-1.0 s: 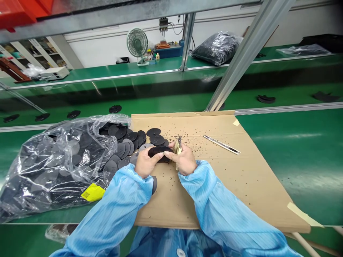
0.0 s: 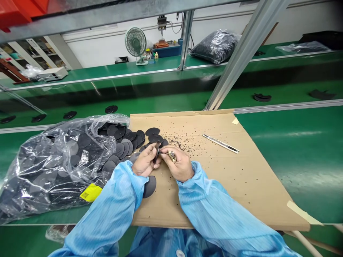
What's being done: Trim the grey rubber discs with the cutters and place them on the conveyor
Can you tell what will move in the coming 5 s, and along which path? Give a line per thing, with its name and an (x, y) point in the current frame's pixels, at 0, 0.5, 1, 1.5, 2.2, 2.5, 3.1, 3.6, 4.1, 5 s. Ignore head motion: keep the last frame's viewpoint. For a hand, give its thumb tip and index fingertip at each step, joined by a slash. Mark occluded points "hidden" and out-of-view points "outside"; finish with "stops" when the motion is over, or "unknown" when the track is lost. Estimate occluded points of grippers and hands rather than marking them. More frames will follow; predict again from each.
cutters with pale yellow handles: (171, 156) (177, 149) (182, 142) (183, 141) (208, 135) (220, 133) (227, 133) (224, 134) (200, 135) (188, 102)
curved black rubber piece: (157, 150) (155, 145) (141, 105) (133, 108) stops
curved black rubber piece: (217, 110) (217, 110) (217, 110) (217, 110) (217, 110) (217, 110) (217, 110) (217, 110) (217, 110) (171, 119)
dark grey oval rubber disc: (150, 186) (150, 186) (150, 186) (149, 189) (131, 180) (131, 180) hidden hidden hidden hidden
left hand: (158, 148)/(160, 146) (158, 144)/(154, 140) (147, 104)/(142, 92) (146, 194)/(149, 173) (163, 243)/(170, 197) (189, 202)/(190, 169) (203, 215)/(198, 173) (188, 151)/(187, 145) (172, 154)/(173, 153) (173, 156)/(177, 157)
right hand: (163, 153)/(160, 153) (167, 147)/(166, 144) (174, 140)/(173, 139) (174, 140)/(174, 137) (194, 130)/(195, 128) (208, 127)/(209, 126) (216, 127)/(218, 127) (213, 127)/(214, 127) (192, 133)/(190, 134) (186, 102)/(193, 99)

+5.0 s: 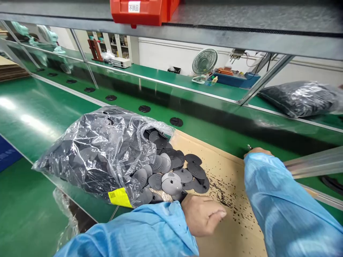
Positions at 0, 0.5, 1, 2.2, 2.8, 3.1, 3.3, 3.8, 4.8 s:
cutters with pale yellow handles: (250, 148) (253, 172) (239, 198) (219, 196) (217, 197) (216, 196) (216, 195) (218, 198) (205, 197)
curved black rubber piece: (246, 167) (225, 164) (207, 180) (205, 178) (206, 175) (205, 175) (205, 176) (205, 175) (203, 188)
left hand: (224, 216)/(225, 218) (197, 172)/(214, 192) (213, 191)/(208, 183) (196, 178)/(200, 178) (201, 179)/(198, 176) (201, 178)/(198, 176) (202, 179)/(198, 176) (203, 179)/(198, 176) (202, 180)/(203, 174)
right hand: (245, 146)/(261, 149) (232, 171)/(238, 168) (224, 188)/(228, 185) (215, 195)/(214, 184) (213, 197)/(209, 186) (211, 196)/(210, 185) (214, 195)/(211, 184) (210, 197)/(207, 186) (206, 200)/(202, 187)

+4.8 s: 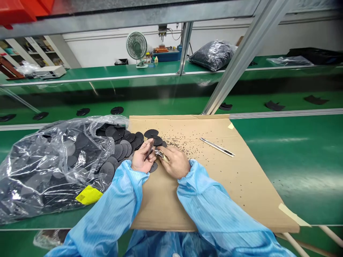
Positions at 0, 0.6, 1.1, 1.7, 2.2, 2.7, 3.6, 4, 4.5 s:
cutters with pale yellow handles: (160, 155) (161, 157) (171, 144) (160, 138) (175, 134) (172, 146) (175, 145) (171, 152) (172, 149)
curved black rubber piece: (150, 148) (151, 152) (147, 145) (149, 139) (148, 137) (158, 146) stops
dark grey oval rubber disc: (157, 141) (157, 141) (157, 141) (155, 137) (164, 134) (158, 147) stops
left hand: (152, 144)/(152, 140) (153, 145)/(153, 141) (146, 139)/(143, 140) (148, 142)/(144, 140) (148, 140)/(147, 139) (160, 147)/(158, 141) stops
right hand: (161, 156)/(157, 149) (167, 160)/(158, 152) (167, 147)/(165, 140) (158, 142)/(157, 136) (165, 138)/(166, 134) (164, 146)/(166, 143) (164, 148)/(164, 143) (163, 151)/(162, 148) (166, 148)/(165, 146)

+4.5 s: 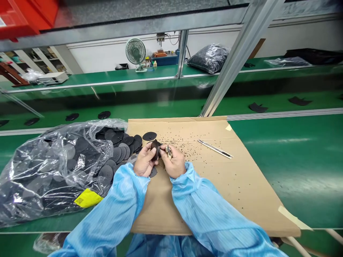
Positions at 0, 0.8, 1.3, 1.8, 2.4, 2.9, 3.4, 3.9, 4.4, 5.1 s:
cutters with pale yellow handles: (168, 151) (177, 146) (177, 145) (176, 147) (166, 152) stops
curved black rubber piece: (155, 149) (146, 115) (133, 116) stops
dark grey oval rubber disc: (155, 150) (146, 115) (133, 116) stops
dark grey oval rubber disc: (150, 136) (151, 136) (152, 135) (152, 146) (154, 147) stops
left hand: (157, 150)/(155, 144) (158, 128)/(154, 120) (153, 138)/(152, 132) (159, 145)/(153, 141) (159, 149)/(155, 142) (158, 149)/(155, 141) (158, 149)/(155, 142) (155, 146)/(156, 144) (156, 149)/(155, 143) (158, 151)/(156, 143)
right hand: (163, 151)/(162, 149) (171, 144)/(170, 143) (170, 144)/(169, 143) (168, 145)/(168, 144) (160, 151)/(160, 147) stops

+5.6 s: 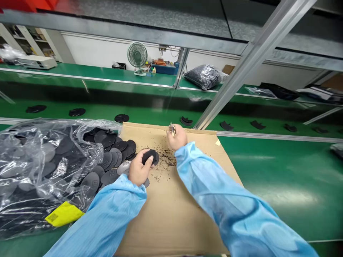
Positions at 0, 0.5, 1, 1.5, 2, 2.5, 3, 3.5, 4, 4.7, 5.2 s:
cutters with pale yellow handles: (172, 130) (181, 118) (174, 118) (159, 161) (164, 165) (166, 167) (158, 164) (159, 163) (158, 160) (173, 160) (170, 164)
curved black rubber piece: (186, 121) (179, 121) (166, 119) (149, 156) (146, 153) (151, 156) (145, 153) (147, 154) (146, 154) (152, 160) (154, 156)
dark grey oval rubber disc: (151, 157) (147, 155) (142, 156) (143, 156) (139, 167) (143, 171) (138, 169) (139, 170) (140, 170) (141, 171) (142, 172)
left hand: (153, 157)/(151, 152) (151, 157)/(149, 159) (149, 157)/(145, 151) (147, 154)/(147, 154) (142, 150)/(140, 155) (150, 156)/(148, 155) (144, 152)/(141, 155) (146, 153)/(141, 156) (145, 153)/(141, 156) (155, 166)/(154, 157) (150, 154)/(148, 154)
right hand: (168, 131)/(168, 128) (179, 114)/(183, 115) (169, 123)/(169, 118) (150, 163)/(151, 153) (155, 167)/(160, 153) (157, 164)/(161, 157) (155, 164)/(155, 157) (157, 163)/(156, 157) (159, 162)/(156, 156) (164, 158)/(166, 151) (160, 162)/(163, 161)

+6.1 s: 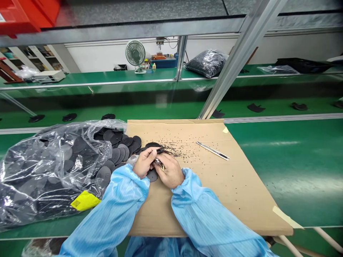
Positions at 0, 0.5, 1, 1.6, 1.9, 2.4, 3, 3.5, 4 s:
cutters with pale yellow handles: (160, 164) (162, 162) (163, 156) (161, 157) (163, 157) (163, 158) (170, 152) (175, 158) (176, 153)
curved black rubber piece: (156, 150) (155, 149) (157, 150) (161, 148) (159, 147) (161, 148) (153, 142) (162, 151) (165, 149)
left hand: (157, 151)/(161, 150) (150, 145)/(155, 152) (150, 148)/(155, 147) (153, 150)/(157, 147) (153, 150)/(156, 147) (154, 151)/(156, 147) (144, 142)/(154, 146) (158, 151)/(160, 149) (140, 139)/(152, 143)
right hand: (156, 163)/(152, 162) (159, 160)/(155, 158) (161, 159)/(159, 154) (160, 160)/(158, 158) (161, 158)/(158, 157) (162, 159)/(159, 160) (164, 152)/(163, 149) (168, 147)/(164, 143) (166, 150)/(169, 149)

